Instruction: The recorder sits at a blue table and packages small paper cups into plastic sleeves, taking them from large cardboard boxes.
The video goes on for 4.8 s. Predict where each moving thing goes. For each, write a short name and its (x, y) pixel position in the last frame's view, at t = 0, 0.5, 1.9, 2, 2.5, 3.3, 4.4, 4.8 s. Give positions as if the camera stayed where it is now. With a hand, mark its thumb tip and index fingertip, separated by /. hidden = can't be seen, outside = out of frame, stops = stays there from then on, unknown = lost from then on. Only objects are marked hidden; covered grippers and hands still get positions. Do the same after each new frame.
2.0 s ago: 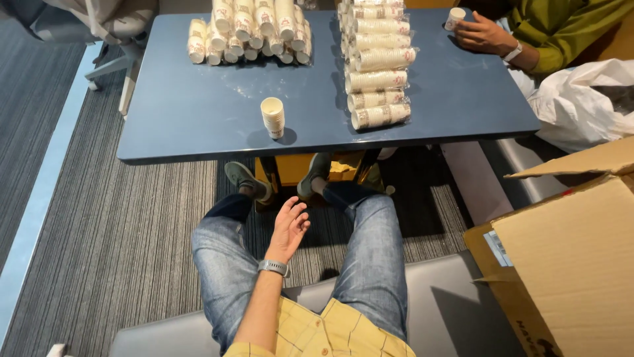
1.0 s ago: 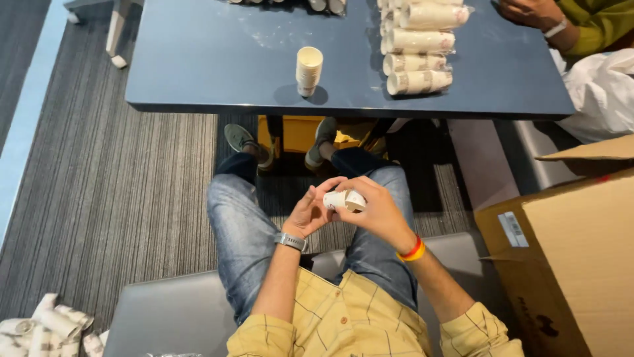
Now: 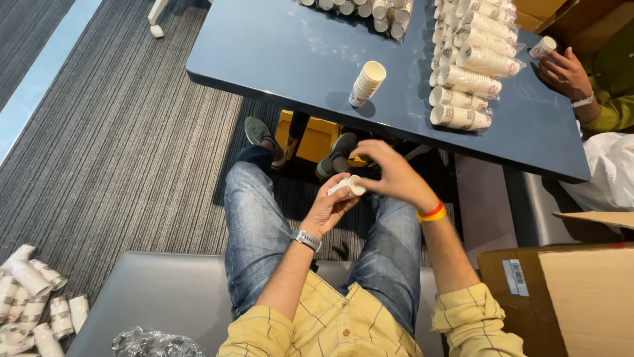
tall stack of paper cups: (367, 84) (379, 78) stops
right hand: (358, 181)/(355, 155) (367, 72)/(375, 68) (374, 82)/(365, 69) (375, 81)/(365, 69) (375, 80)/(366, 69) (377, 76)/(366, 68) (383, 70)/(366, 69) (386, 68)/(365, 70)

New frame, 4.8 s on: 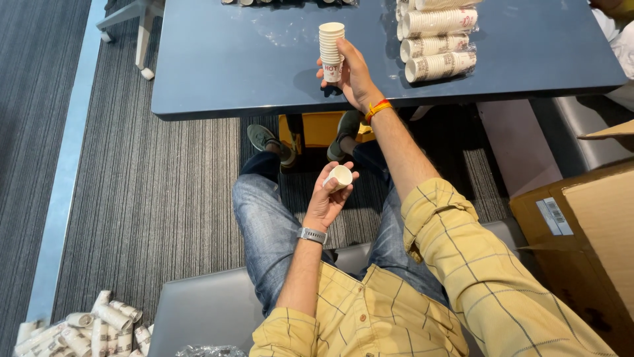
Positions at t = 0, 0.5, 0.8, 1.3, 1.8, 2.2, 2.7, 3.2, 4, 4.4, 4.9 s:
tall stack of paper cups: (332, 52) (333, 52) (319, 60) (304, 66) stops
short stack of paper cups: (339, 178) (339, 178) (330, 175) (321, 170) (322, 173) (325, 174) (326, 173) (325, 173) (323, 170) stops
white paper cup: hidden hidden hidden hidden (320, 149) (313, 32) (315, 38) (308, 51) hidden hidden hidden
white paper cup: hidden hidden hidden hidden hidden hidden hidden hidden (310, 61) (300, 44) hidden
left hand: (335, 177)/(337, 164) (335, 177)/(338, 163) (331, 177)/(330, 160) (315, 169)/(318, 156) (320, 168)/(323, 155) (320, 169)/(324, 154) (315, 166)/(326, 154) (312, 165)/(325, 155) (314, 165)/(322, 151) (319, 164)/(325, 147) (323, 166)/(327, 147)
right hand: (342, 39)/(324, 47) (344, 37)/(322, 43) (313, 70)/(320, 49) (332, 150)/(334, 143) (329, 154)/(332, 148) (321, 42)/(317, 33) (322, 49)/(318, 39) (319, 58)/(309, 35) (323, 77)/(323, 67) (312, 56)/(306, 36) (326, 165)/(327, 157)

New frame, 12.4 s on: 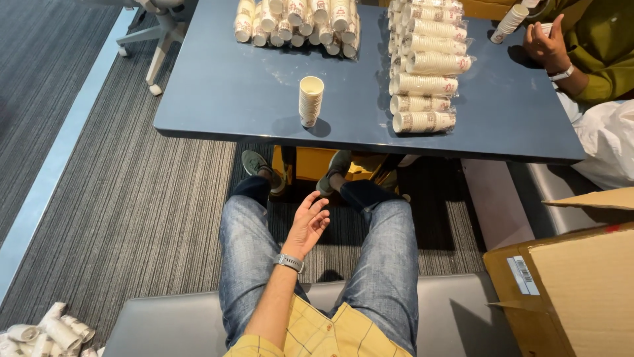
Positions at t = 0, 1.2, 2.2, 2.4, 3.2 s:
white paper cup: hidden (370, 222) (373, 170) (363, 95) (335, 90)
left hand: (318, 203)/(319, 192) (342, 216)/(347, 210) (340, 224)/(339, 215) (351, 232)/(348, 225) (353, 227)/(354, 223)

